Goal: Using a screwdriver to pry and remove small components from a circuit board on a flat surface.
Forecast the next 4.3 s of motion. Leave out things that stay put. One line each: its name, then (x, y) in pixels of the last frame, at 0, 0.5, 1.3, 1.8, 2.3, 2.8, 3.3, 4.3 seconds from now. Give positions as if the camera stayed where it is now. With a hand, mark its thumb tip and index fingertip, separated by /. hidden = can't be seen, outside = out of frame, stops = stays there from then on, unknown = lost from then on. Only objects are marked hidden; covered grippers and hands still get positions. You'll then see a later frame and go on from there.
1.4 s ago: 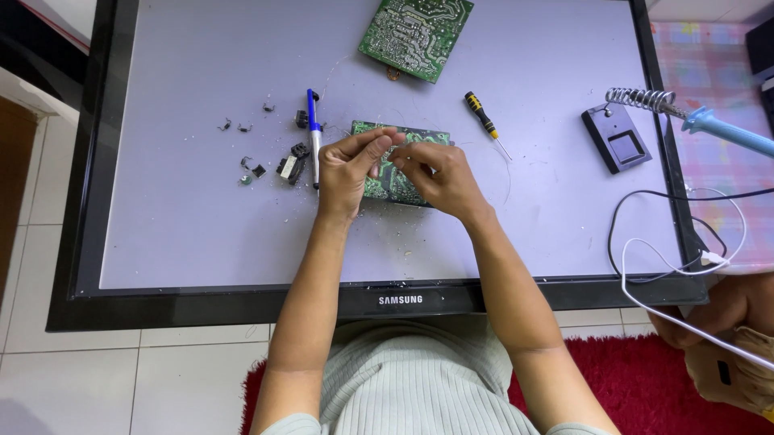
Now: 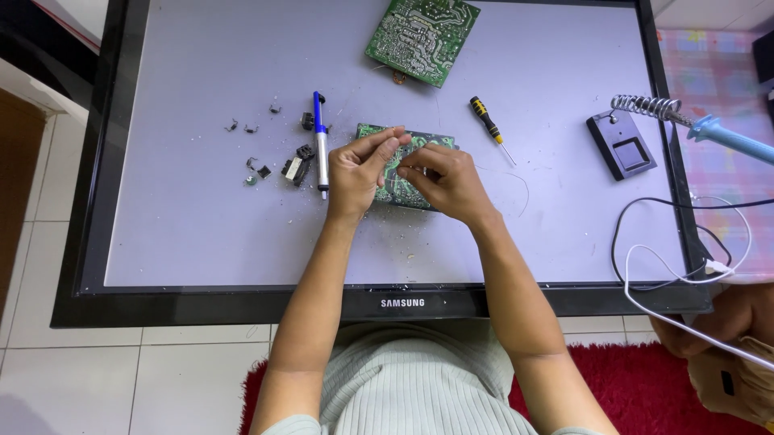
thin silver solder wire: (400, 163) (433, 153) (419, 164) (427, 155) (423, 161) (422, 160) (426, 163) (400, 168)
left hand: (398, 142)/(398, 128) (416, 158)/(428, 161) (412, 161)/(425, 160) (412, 154)/(423, 152) (418, 158)/(429, 153) (401, 151)/(413, 149) (423, 165)/(425, 154) (375, 135)/(377, 111)
right hand: (401, 170)/(400, 168) (434, 140)/(432, 140) (423, 163)/(423, 165) (428, 152)/(425, 156) (426, 161)/(426, 166) (423, 160)/(418, 166) (432, 166)/(424, 170) (401, 174)/(396, 174)

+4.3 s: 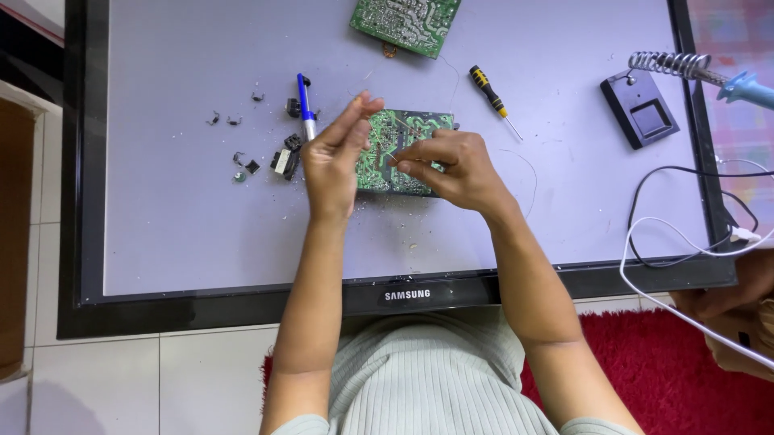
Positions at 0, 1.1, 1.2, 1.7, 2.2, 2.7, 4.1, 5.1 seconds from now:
thin silver solder wire: (394, 157) (420, 145) (425, 142) (411, 146) (409, 142) (423, 150) (421, 146) (417, 164)
left hand: (365, 122)/(365, 96) (412, 151)/(420, 146) (415, 154)/(427, 151) (397, 141)/(407, 129) (380, 134)/(394, 116) (418, 162)/(428, 171) (413, 152)/(425, 142) (415, 150)/(425, 165)
right hand: (396, 164)/(391, 164) (422, 137)/(415, 136) (426, 128)/(421, 129) (413, 153)/(412, 154) (415, 148)/(412, 154) (426, 140)/(424, 139) (421, 142)/(419, 146) (420, 162)/(422, 155)

